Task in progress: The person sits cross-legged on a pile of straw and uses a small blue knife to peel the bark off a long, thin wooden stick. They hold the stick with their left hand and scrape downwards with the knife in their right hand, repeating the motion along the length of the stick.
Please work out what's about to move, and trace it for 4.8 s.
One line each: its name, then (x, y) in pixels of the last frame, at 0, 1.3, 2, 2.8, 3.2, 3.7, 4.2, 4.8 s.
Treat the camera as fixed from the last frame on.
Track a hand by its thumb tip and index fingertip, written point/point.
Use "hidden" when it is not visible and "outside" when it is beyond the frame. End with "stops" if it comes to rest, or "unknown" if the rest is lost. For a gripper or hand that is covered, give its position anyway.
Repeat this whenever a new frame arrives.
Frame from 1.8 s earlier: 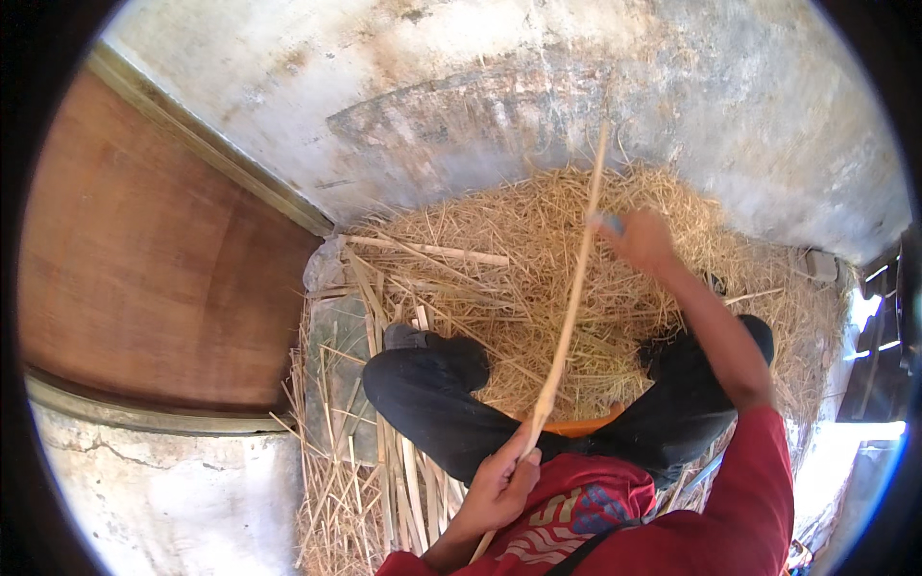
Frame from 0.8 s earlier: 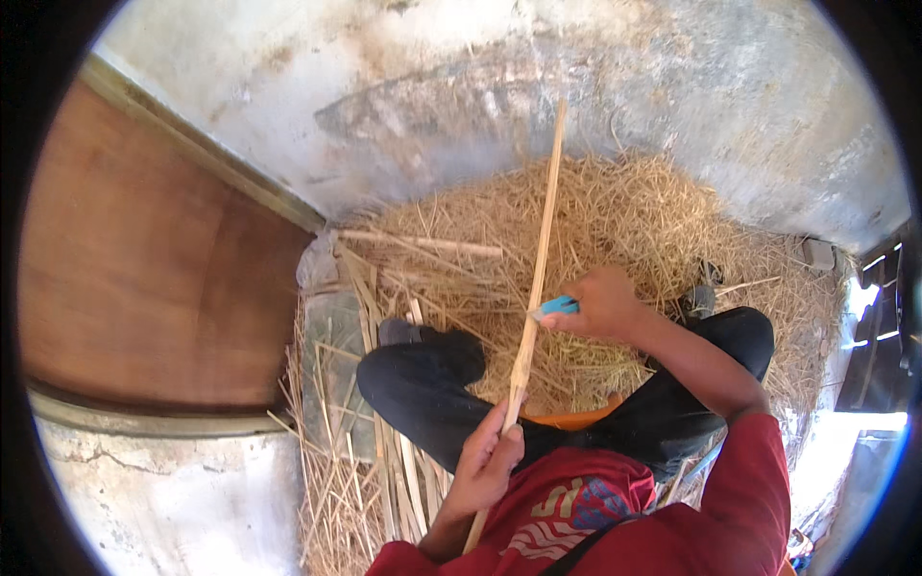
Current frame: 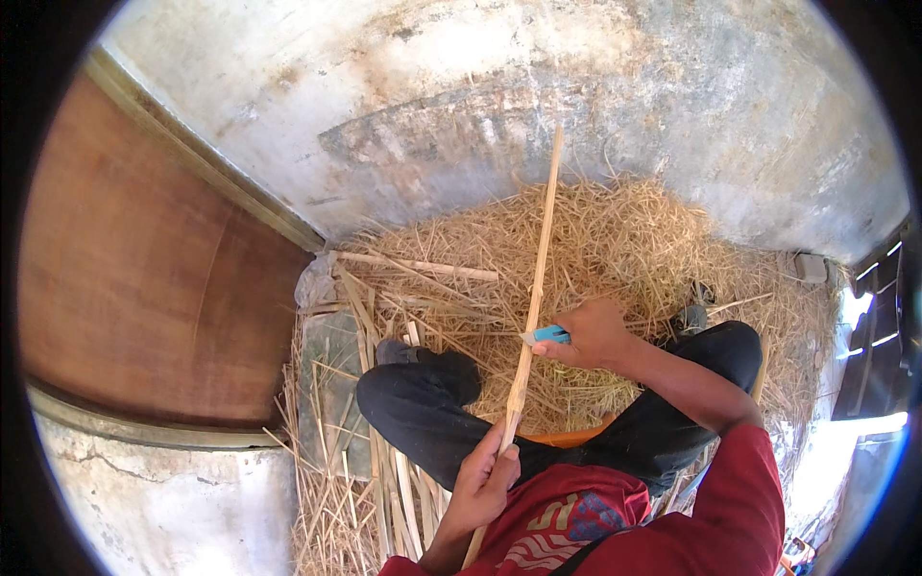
long thin wooden stick: (529, 336) (553, 313) (538, 309) (543, 317) (544, 325) (543, 325) (611, 351) (534, 327)
small blue knife: (546, 336) (573, 341) (549, 324) (553, 335) (562, 318) (555, 325) (689, 167) (553, 355)
left hand: (517, 450)/(513, 411) (524, 421)/(525, 385) (526, 426)/(514, 386) (521, 439)/(512, 398) (521, 452)/(514, 410) (522, 455)/(514, 411) (536, 507)/(535, 467) (507, 432)/(521, 400)
right hand: (537, 351)/(571, 336) (570, 366)/(595, 340) (543, 343)/(581, 324) (548, 354)/(579, 331) (555, 350)/(585, 319) (554, 320)/(587, 307) (669, 154)/(691, 183) (552, 368)/(586, 344)

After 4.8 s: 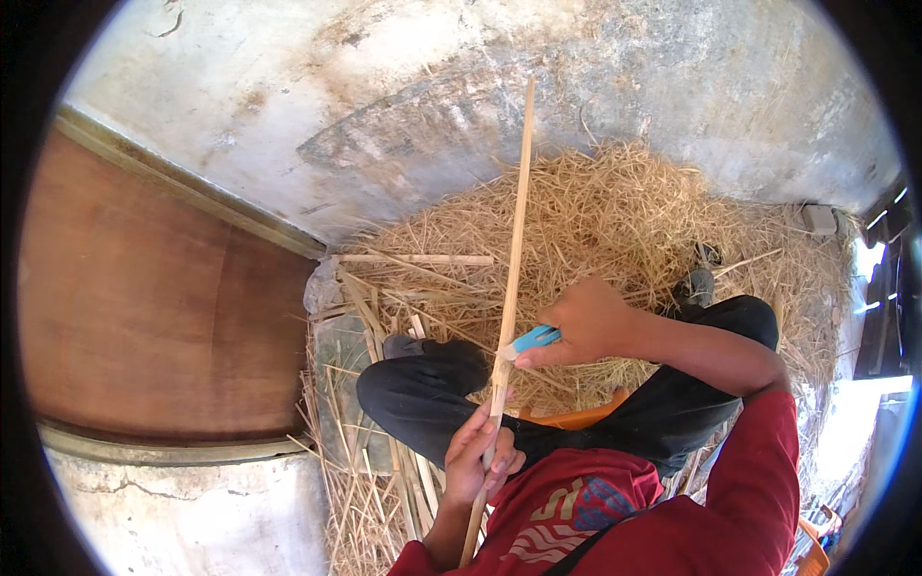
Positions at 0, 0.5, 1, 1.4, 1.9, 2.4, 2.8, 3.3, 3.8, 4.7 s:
long thin wooden stick: (509, 314) (515, 317) (537, 321) (516, 313) (530, 318) (512, 323) (533, 333) (526, 322) (564, 321) (515, 303)
small blue knife: (532, 340) (544, 259) (579, 182) (546, 264) (555, 235) (536, 331) (566, 241) (548, 278) (616, 167) (544, 255)
left hand: (489, 422)/(505, 389) (504, 425)/(502, 388) (520, 446)/(512, 404) (503, 439)/(495, 398) (511, 452)/(504, 410) (503, 441)/(490, 398) (511, 453)/(504, 413) (506, 466)/(496, 425) (513, 488)/(514, 454) (501, 407)/(505, 372)
right hand: (528, 354)/(568, 325) (534, 286)/(577, 273) (555, 187)/(593, 207) (530, 289)/(571, 273) (537, 249)/(578, 248) (526, 364)/(564, 334) (532, 312)/(563, 291) (536, 295)/(580, 273) (588, 166)/(632, 191) (533, 292)/(568, 269)

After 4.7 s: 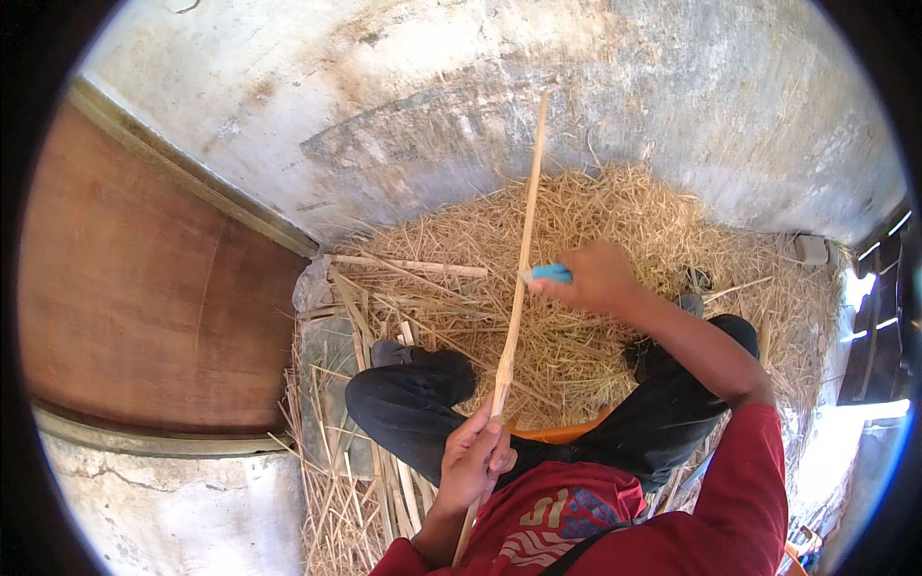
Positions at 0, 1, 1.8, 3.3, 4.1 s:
long thin wooden stick: (514, 320) (528, 326) (567, 352) (512, 315) (531, 314)
small blue knife: (546, 274) (556, 254) (633, 159) (536, 297) (564, 246)
left hand: (495, 422)/(500, 387) (506, 453)/(498, 413) (503, 528)/(504, 498) (485, 428)/(503, 391) (494, 447)/(518, 413)
right hand: (533, 310)/(568, 289) (537, 289)/(575, 273) (611, 153)/(640, 177) (523, 318)/(570, 301) (549, 267)/(588, 251)

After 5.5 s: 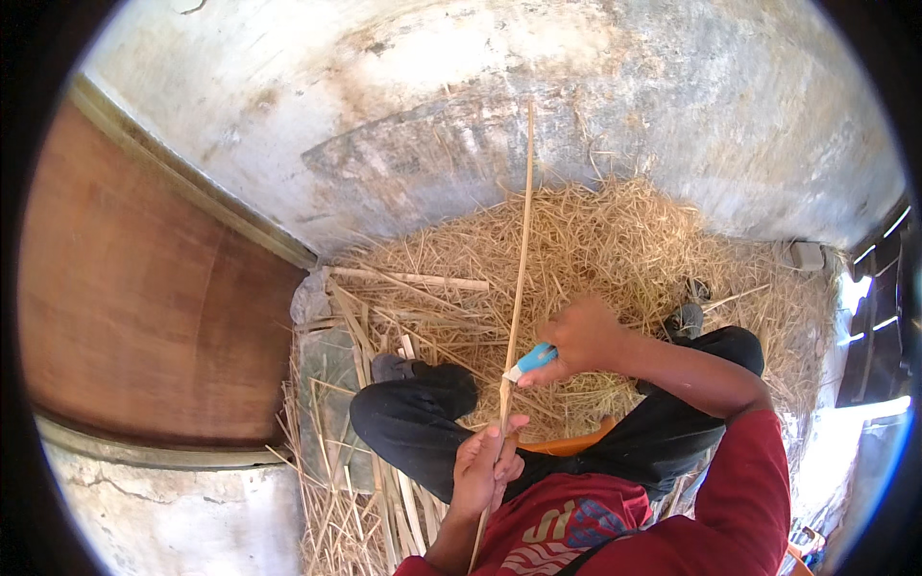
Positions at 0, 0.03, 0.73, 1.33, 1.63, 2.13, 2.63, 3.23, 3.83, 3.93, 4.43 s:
long thin wooden stick: (514, 328) (513, 329) (514, 331) (519, 337) (537, 344) (581, 356) (531, 337) (549, 341) (533, 318) (538, 323) (531, 318)
small blue knife: (533, 360) (533, 355) (530, 357) (538, 326) (569, 252) (647, 162) (564, 318) (588, 238) (545, 357) (563, 284) (553, 297)
left hand: (491, 424)/(524, 418) (492, 425)/(525, 418) (497, 437)/(520, 427) (503, 449)/(520, 442) (510, 469)/(522, 456) (522, 507)/(527, 497) (519, 439)/(513, 411) (523, 451)/(516, 418) (517, 440)/(511, 408) stops
right hand: (530, 388)/(566, 346) (529, 384)/(564, 342) (523, 360)/(563, 339) (530, 336)/(572, 323) (547, 286)/(586, 285) (627, 154)/(656, 184) (559, 331)/(601, 316) (562, 270)/(603, 276) (541, 356)/(579, 330) (551, 308)/(591, 298) (550, 299)/(594, 289)

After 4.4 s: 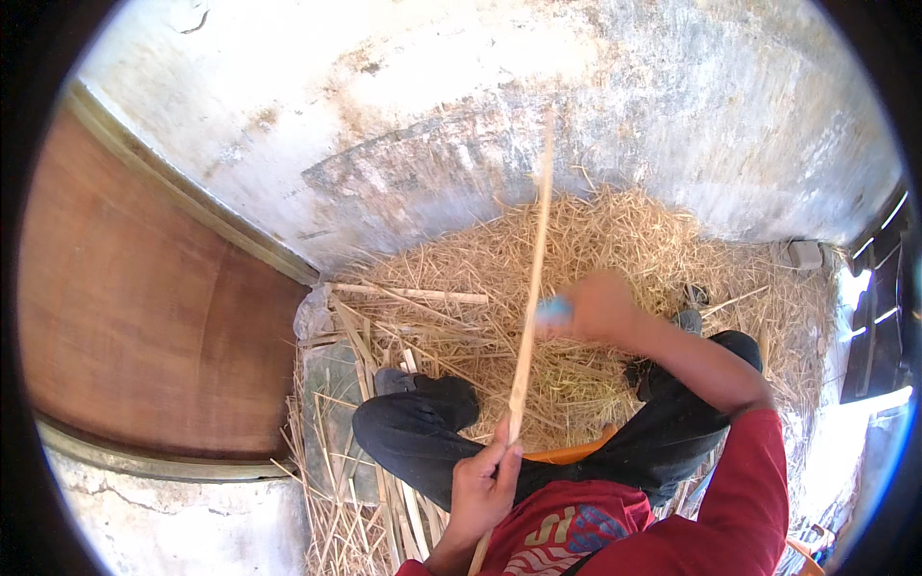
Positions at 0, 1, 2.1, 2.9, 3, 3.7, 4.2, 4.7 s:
long thin wooden stick: (529, 331) (525, 341) (567, 364) (519, 349) (517, 348) (511, 338) (535, 348) (536, 338)
small blue knife: (550, 310) (548, 304) (625, 186) (543, 356) (556, 305) (537, 322) (570, 259) (576, 234)
left hand: (518, 456)/(510, 424) (511, 454)/(503, 424) (521, 516)/(519, 490) (509, 456)/(502, 424) (508, 455)/(500, 423) (507, 459)/(497, 429) (513, 473)/(506, 442) (511, 500)/(502, 465)
right hand: (547, 312)/(591, 301) (540, 315)/(578, 302) (608, 187)/(638, 206) (535, 375)/(573, 352) (539, 338)/(577, 323) (530, 326)/(567, 310) (541, 288)/(579, 291) (566, 231)/(597, 229)

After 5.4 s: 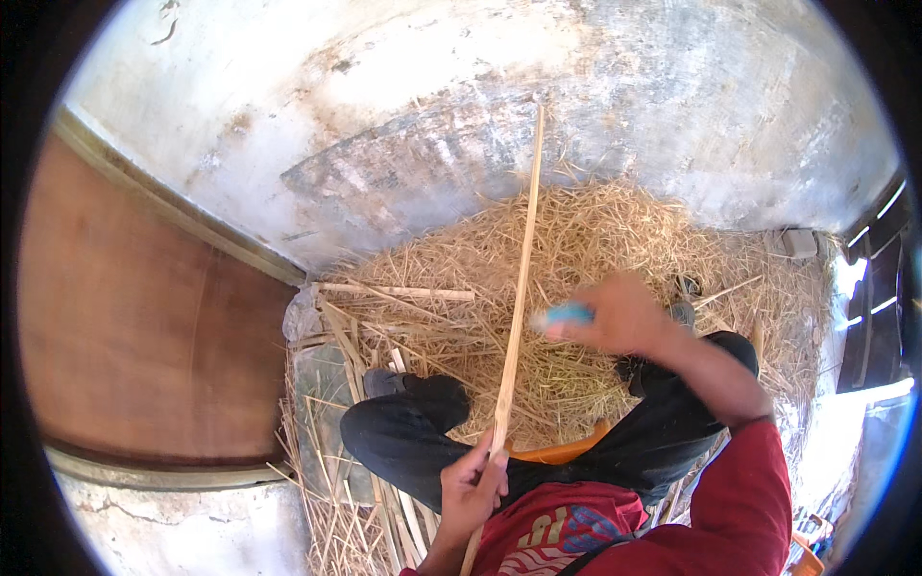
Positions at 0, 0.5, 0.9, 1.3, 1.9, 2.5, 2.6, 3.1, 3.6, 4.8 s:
long thin wooden stick: (514, 338) (506, 338) (509, 331) (509, 335) (518, 343) (511, 360) (508, 350) (550, 353) (539, 354) (500, 342)
small blue knife: (563, 314) (524, 363) (527, 361) (525, 361) (541, 297) (536, 318) (533, 314) (603, 173) (685, 179) (525, 342)
left hand: (507, 460)/(497, 429) (502, 449)/(492, 419) (502, 453)/(492, 422) (497, 464)/(488, 433) (502, 464)/(491, 435) (497, 476)/(486, 450) (498, 477)/(485, 450) (507, 512)/(500, 481) (500, 529)/(496, 511) (496, 465)/(481, 432)
right hand: (551, 334)/(592, 319) (517, 364)/(560, 342) (520, 367)/(561, 341) (519, 366)/(557, 340) (528, 326)/(569, 312) (525, 349)/(566, 319) (525, 337)/(564, 304) (581, 178)/(616, 191) (664, 160)/(691, 185) (516, 382)/(561, 349)

